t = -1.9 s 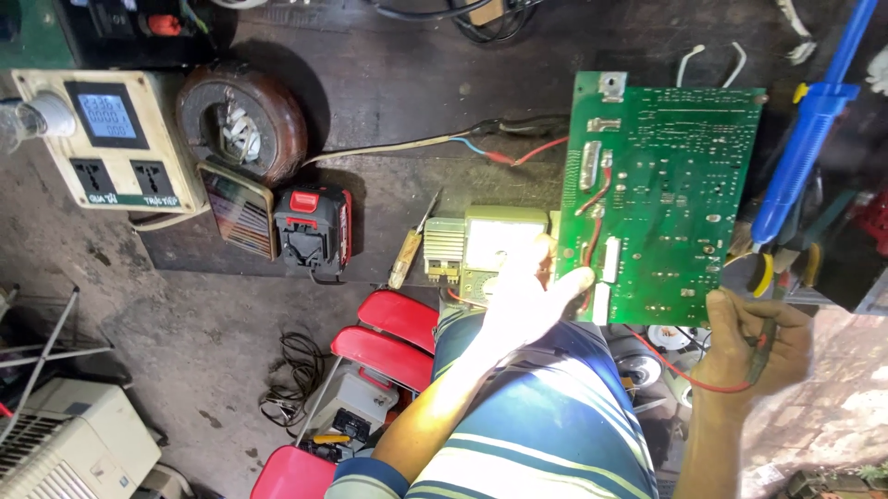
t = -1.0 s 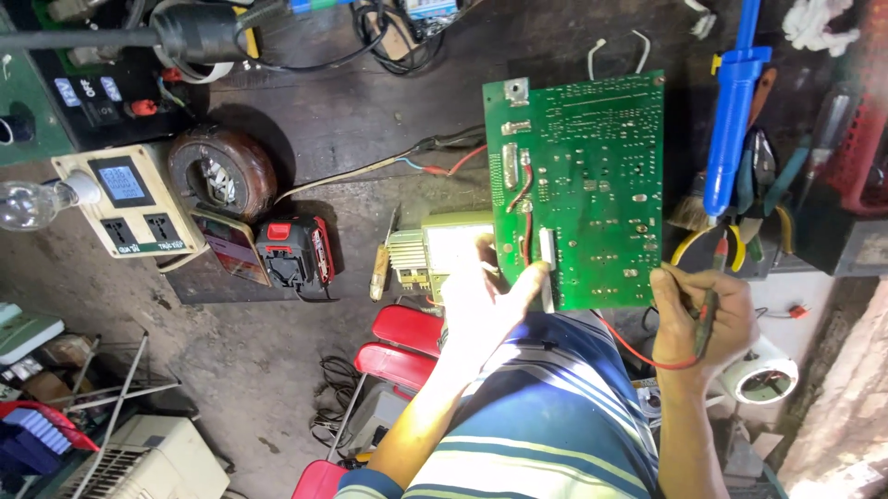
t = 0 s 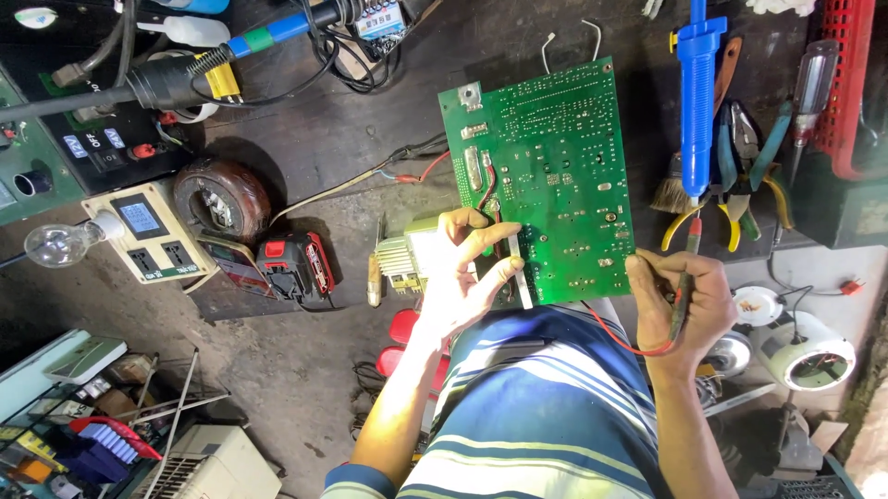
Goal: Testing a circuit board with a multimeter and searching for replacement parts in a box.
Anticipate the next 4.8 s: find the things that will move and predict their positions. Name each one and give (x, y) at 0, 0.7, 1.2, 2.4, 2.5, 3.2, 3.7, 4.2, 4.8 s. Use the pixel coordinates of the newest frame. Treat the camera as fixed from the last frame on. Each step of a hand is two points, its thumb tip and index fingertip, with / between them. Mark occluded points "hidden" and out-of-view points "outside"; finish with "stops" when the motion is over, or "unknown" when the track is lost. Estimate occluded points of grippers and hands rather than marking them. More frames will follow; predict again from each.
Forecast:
red test probe: (685, 281) (685, 280) (686, 279) (610, 407) (604, 427) (643, 382) (543, 370) (441, 308) (450, 291)
black test probe: hidden hidden hidden (520, 409) (541, 420) (488, 356) (504, 384) (436, 315) (445, 297)
left hand: (516, 261)/(517, 230) (509, 262)/(514, 238) (507, 264)/(511, 241) (539, 427)/(554, 415) (548, 435)/(551, 435) (494, 369)/(495, 371) (548, 412)/(532, 382) (471, 317)/(463, 319) (476, 304)/(475, 302)
right hand: (630, 258)/(658, 260) (629, 258)/(658, 262) (629, 257)/(657, 261) (569, 416)/(583, 402) (556, 445)/(577, 422) (593, 356)/(612, 358) (539, 392)/(524, 361) (560, 298)/(554, 272) (563, 304)/(540, 278)

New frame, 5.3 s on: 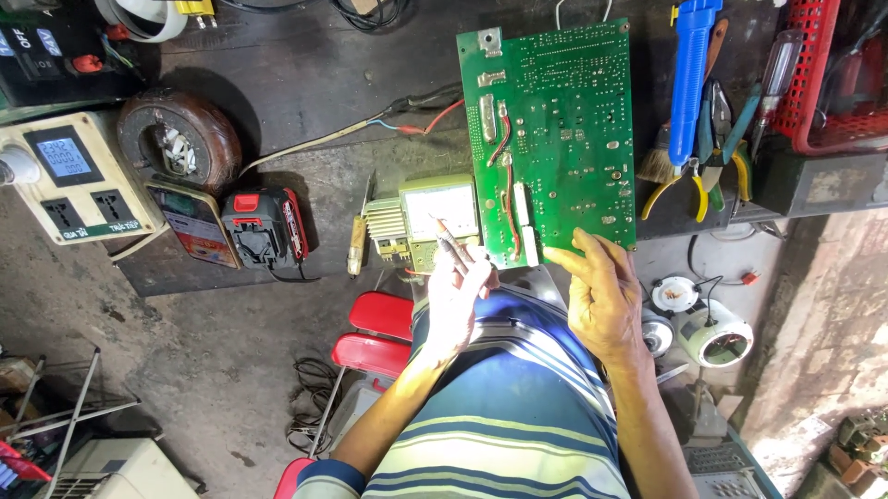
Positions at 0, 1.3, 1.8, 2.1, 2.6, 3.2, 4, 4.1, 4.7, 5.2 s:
red test probe: (455, 247) (459, 248) (458, 248) (457, 248) (456, 246) (456, 246) (455, 246) (455, 246) (454, 246) (466, 286)
black test probe: (450, 254) (452, 253) (451, 254) (450, 253) (450, 252) (450, 251) (449, 250) (449, 250) (447, 250) (506, 339)
left hand: (486, 261)/(482, 254) (486, 262)/(479, 252) (485, 262)/(478, 253) (486, 261)/(479, 252) (487, 259)/(482, 252) (487, 259)/(482, 250) (487, 260)/(480, 252) (485, 260)/(479, 253) (486, 261)/(477, 249) (505, 342)/(514, 333)
right hand: (578, 261)/(553, 252) (584, 266)/(562, 251) (580, 265)/(562, 244) (581, 266)/(560, 251) (582, 264)/(558, 254) (579, 266)/(555, 258) (573, 269)/(553, 260) (571, 267)/(553, 259) (586, 267)/(571, 260) (576, 321)/(578, 316)

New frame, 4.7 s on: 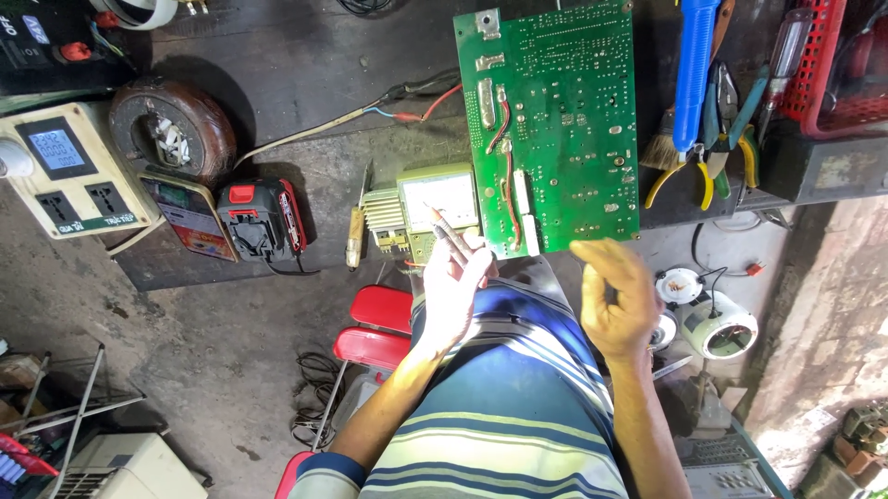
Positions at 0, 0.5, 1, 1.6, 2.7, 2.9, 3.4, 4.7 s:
green circuit board: (548, 129) (548, 129) (548, 129) (548, 129) (548, 129) (548, 129) (554, 136) (602, 87)
red test probe: (452, 236) (466, 277) (479, 317) (519, 337) (482, 311) (514, 312) (659, 294) (694, 277)
black test probe: (445, 240) (507, 330) (478, 342) (479, 336) (407, 299) (428, 276) hidden hidden
left hand: (486, 251)/(476, 239) (505, 332)/(514, 324) (482, 354)/(495, 335) (474, 345)/(486, 323) (428, 290)/(404, 276) (441, 272)/(418, 243) (473, 278)/(469, 244) (522, 275)/(507, 257)
right hand: (587, 255)/(572, 248) (578, 311)/(580, 306) (496, 341)/(489, 331) (508, 344)/(518, 325) (482, 321)/(481, 316) (498, 320)/(503, 318) (635, 273)/(666, 273) (665, 257)/(687, 254)

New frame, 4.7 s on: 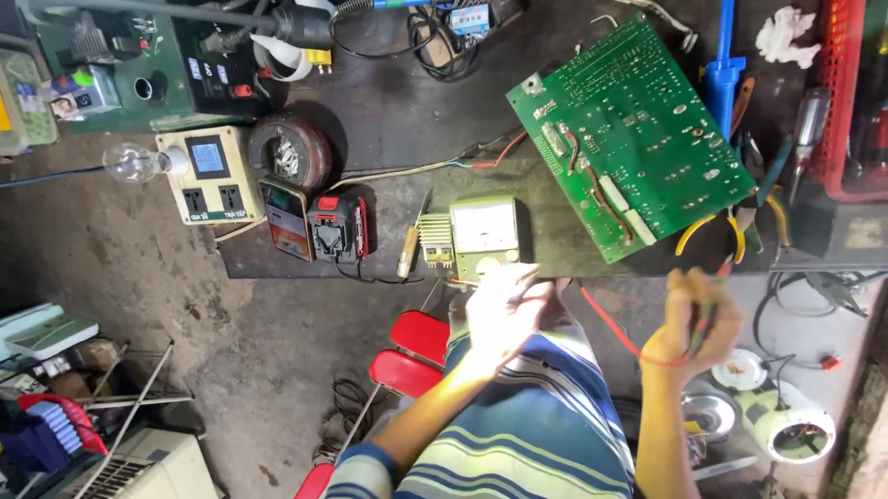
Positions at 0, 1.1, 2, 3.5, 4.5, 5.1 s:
red test probe: (706, 308) (592, 347) (546, 333) (501, 272) stops
analog multimeter: (486, 237) (532, 217) stops
finned heatsink with transistors: (436, 240) (436, 240) (460, 228) (469, 225) stops
left hand: (544, 285)/(534, 270) (540, 277)/(536, 204) (465, 257)/(443, 226) (467, 270)/(473, 257) (475, 272)/(478, 265) (475, 271)/(478, 267)
right hand: (680, 287)/(700, 286) (571, 333)/(581, 328) (529, 331)/(539, 328) (488, 272)/(494, 270) stops

